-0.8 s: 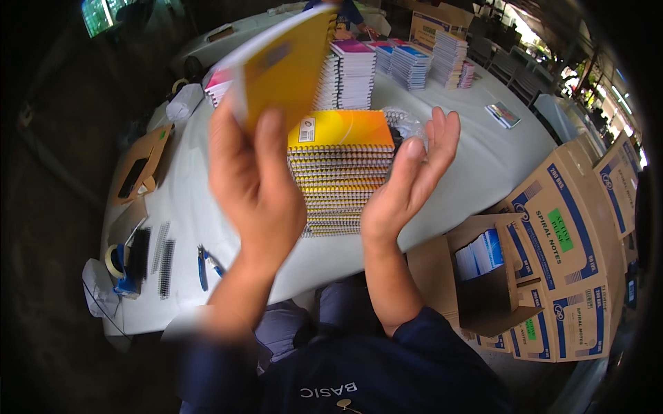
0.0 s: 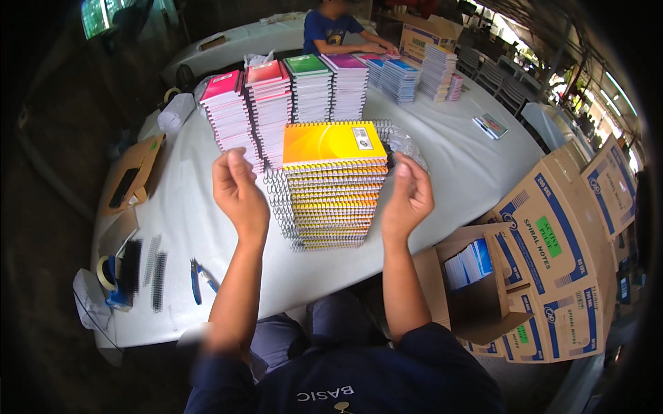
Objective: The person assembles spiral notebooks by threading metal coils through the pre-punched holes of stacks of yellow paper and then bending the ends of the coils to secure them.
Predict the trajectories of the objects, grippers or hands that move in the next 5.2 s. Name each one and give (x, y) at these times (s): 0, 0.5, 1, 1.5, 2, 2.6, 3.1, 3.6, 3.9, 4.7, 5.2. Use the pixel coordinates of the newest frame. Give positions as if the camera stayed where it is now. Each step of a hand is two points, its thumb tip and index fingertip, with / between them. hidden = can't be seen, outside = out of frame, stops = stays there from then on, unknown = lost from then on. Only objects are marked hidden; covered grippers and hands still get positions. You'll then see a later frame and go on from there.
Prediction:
yellow spiral notebook: (334, 142) (346, 134) (301, 151) (244, 170) (258, 152) (265, 149) (271, 152) (266, 158) stops
stack of yellow spiral notebooks: (331, 195) (338, 194) (301, 204) (253, 215) (268, 215) (272, 212) (278, 216) (270, 220) (274, 216) (239, 237) (240, 236)
left hand: (236, 155)/(246, 153) (280, 204)/(305, 206) (257, 228)/(276, 223) (214, 249)/(236, 241) (262, 275)/(256, 258) (259, 271)/(259, 260) (265, 279)/(261, 268) (234, 264)/(234, 254) (226, 261)/(244, 248) (187, 223)/(212, 232) (198, 187)/(203, 186)
right hand: (398, 166)/(399, 159) (376, 198)/(362, 193) (346, 214)/(332, 208) (308, 239)/(295, 227) (305, 270)/(308, 242) (303, 271)/(309, 246) (310, 271)/(311, 253) (300, 267)/(325, 223) (297, 252)/(319, 220) (296, 221)/(310, 166) (303, 185)/(300, 151)

